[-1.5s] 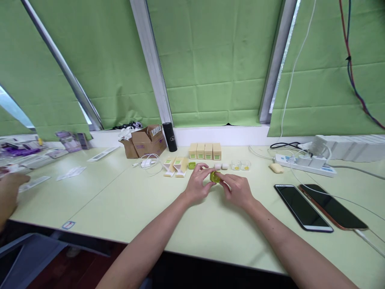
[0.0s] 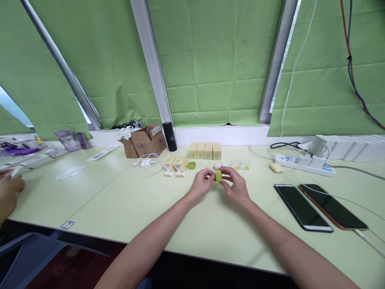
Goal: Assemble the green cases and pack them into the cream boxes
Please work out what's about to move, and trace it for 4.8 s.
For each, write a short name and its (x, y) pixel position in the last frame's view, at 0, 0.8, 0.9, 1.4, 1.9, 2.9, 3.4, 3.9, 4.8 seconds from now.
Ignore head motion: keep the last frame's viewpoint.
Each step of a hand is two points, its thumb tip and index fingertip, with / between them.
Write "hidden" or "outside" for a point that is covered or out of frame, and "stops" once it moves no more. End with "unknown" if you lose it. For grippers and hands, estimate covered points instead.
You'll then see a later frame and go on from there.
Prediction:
left hand: (217, 174)/(216, 177) (216, 174)/(215, 177) (216, 174)/(215, 177) (216, 174)/(214, 177) (216, 174)/(214, 176) (215, 173)/(213, 175) (210, 177)/(212, 166) (216, 180)/(217, 169) (217, 179)/(217, 168)

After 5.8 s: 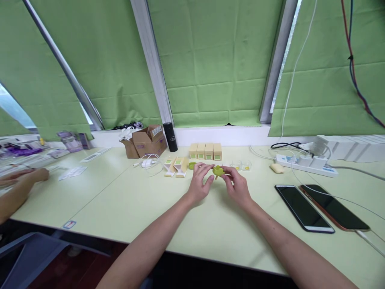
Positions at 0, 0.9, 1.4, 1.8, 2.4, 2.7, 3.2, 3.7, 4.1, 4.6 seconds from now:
green case shell: (218, 171) (217, 175) (210, 171) (208, 171) (207, 170) (207, 169) (208, 170) (208, 171) (209, 172) (213, 174)
small white insert: hidden hidden (225, 167) (224, 165) (224, 162) (223, 170) (223, 174) (224, 174) (222, 172) (219, 174)
left hand: (214, 176)/(216, 166) (217, 181)/(218, 170) (214, 178)/(208, 169) (212, 179)/(206, 168) (210, 177)/(205, 166) (210, 177)/(205, 166) (211, 178)/(207, 167) (210, 179)/(207, 167) (211, 179)/(209, 167) (213, 181)/(213, 170)
right hand: (224, 175)/(221, 171) (226, 173)/(223, 176) (230, 173)/(227, 168) (229, 169)/(224, 166) (226, 163)/(225, 163) (225, 171)/(224, 170) (221, 176)/(223, 170) (221, 178)/(221, 170) (220, 174)/(221, 171) (219, 173)/(218, 174)

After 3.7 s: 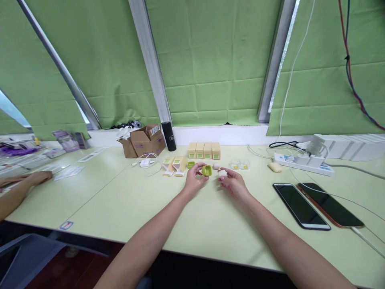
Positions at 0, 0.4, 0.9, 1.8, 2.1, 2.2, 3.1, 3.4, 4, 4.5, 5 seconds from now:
green case shell: (207, 170) (208, 171) (211, 173) (213, 175) (214, 175) (215, 175) (214, 169) (215, 171) stops
left hand: (209, 178)/(206, 166) (209, 178)/(207, 166) (211, 180)/(212, 169) (215, 182)/(214, 171) (216, 182)/(214, 170) (216, 181)/(214, 170) (216, 176)/(215, 163) (214, 171)/(214, 163) (218, 174)/(217, 166) stops

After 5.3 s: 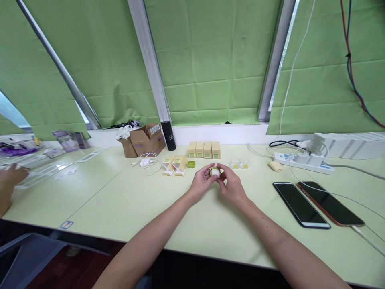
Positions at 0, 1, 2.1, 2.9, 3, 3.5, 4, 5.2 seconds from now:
green case shell: (215, 172) (216, 169) (216, 173) (211, 167) (211, 166) (206, 164) stops
small white insert: (215, 173) (219, 172) hidden (214, 171) (212, 170) (208, 168) stops
clear plastic cover: (235, 164) (235, 164) (235, 164) (235, 164) (234, 164) (211, 181) (211, 185) (213, 177)
left hand: (218, 176)/(215, 164) (209, 175)/(212, 164) (215, 178)/(215, 168) (210, 167)/(210, 169) (210, 167)/(211, 169) (204, 163)/(208, 167) (201, 161)/(205, 168) (201, 162)/(204, 168)
right hand: (220, 178)/(216, 165) (219, 169)/(222, 165) (223, 166)/(220, 171) (239, 175)/(233, 169) (241, 177)/(233, 171) (217, 188)/(215, 191) (213, 187)/(213, 177) (215, 176)/(216, 171)

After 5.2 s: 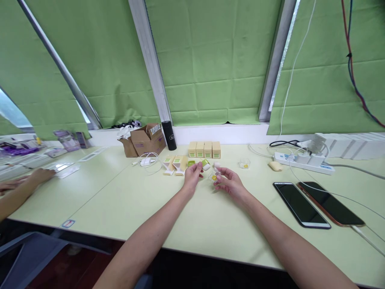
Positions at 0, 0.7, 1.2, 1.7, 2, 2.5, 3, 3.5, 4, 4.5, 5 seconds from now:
green case shell: (205, 163) (210, 166) (211, 168) (212, 168) (212, 168) (214, 170) (214, 171) (215, 172) (216, 170) (215, 169) (223, 167)
small white insert: (207, 167) (211, 171) (212, 172) (213, 172) (214, 173) hidden hidden hidden hidden hidden hidden
clear plastic cover: (214, 177) (212, 177) (213, 176) (213, 177) (214, 177) (214, 176) (214, 176) (215, 175) (216, 173) (217, 171) (224, 170)
left hand: (202, 162)/(204, 168) (208, 165)/(208, 168) (209, 166)/(209, 168) (210, 167)/(210, 168) (210, 168)/(210, 169) (211, 169)/(212, 170) (212, 170)/(212, 172) (212, 169)/(212, 168) (217, 177)/(212, 167) (216, 177)/(211, 165) (211, 171)/(210, 166)
right hand: (216, 176)/(217, 171) (215, 178)/(216, 172) (215, 177)/(216, 172) (215, 181)/(217, 171) (216, 180)/(216, 171) (216, 179)/(216, 171) (216, 180)/(216, 171) (216, 180)/(219, 167) (217, 175)/(219, 166) (220, 172)/(219, 164) (228, 169)/(223, 165)

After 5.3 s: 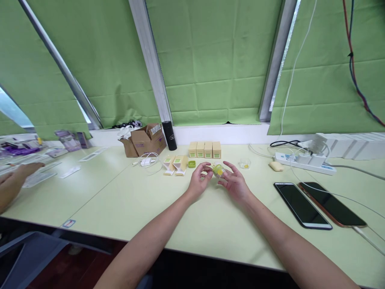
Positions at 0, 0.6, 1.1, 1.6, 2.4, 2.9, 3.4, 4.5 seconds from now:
green case shell: (217, 169) (215, 172) (214, 176) (214, 179) stops
clear plastic cover: (220, 172) (217, 175) (214, 181) (214, 184) stops
open cream box: (180, 165) (180, 165) (180, 165) (180, 165) (180, 160) (180, 161) (181, 157) (228, 162)
left hand: (213, 172)/(211, 165) (217, 179)/(214, 167) (213, 183)/(216, 172) (215, 186)/(217, 176) (188, 170)/(190, 165) (184, 171)/(186, 174) (184, 167)/(189, 168) (212, 181)/(216, 180)
right hand: (223, 172)/(224, 163) (220, 180)/(224, 163) (226, 177)/(229, 164) (229, 178)/(228, 166) (227, 175)/(227, 167) (225, 175)/(225, 167) (224, 174)/(224, 168) (226, 171)/(228, 162)

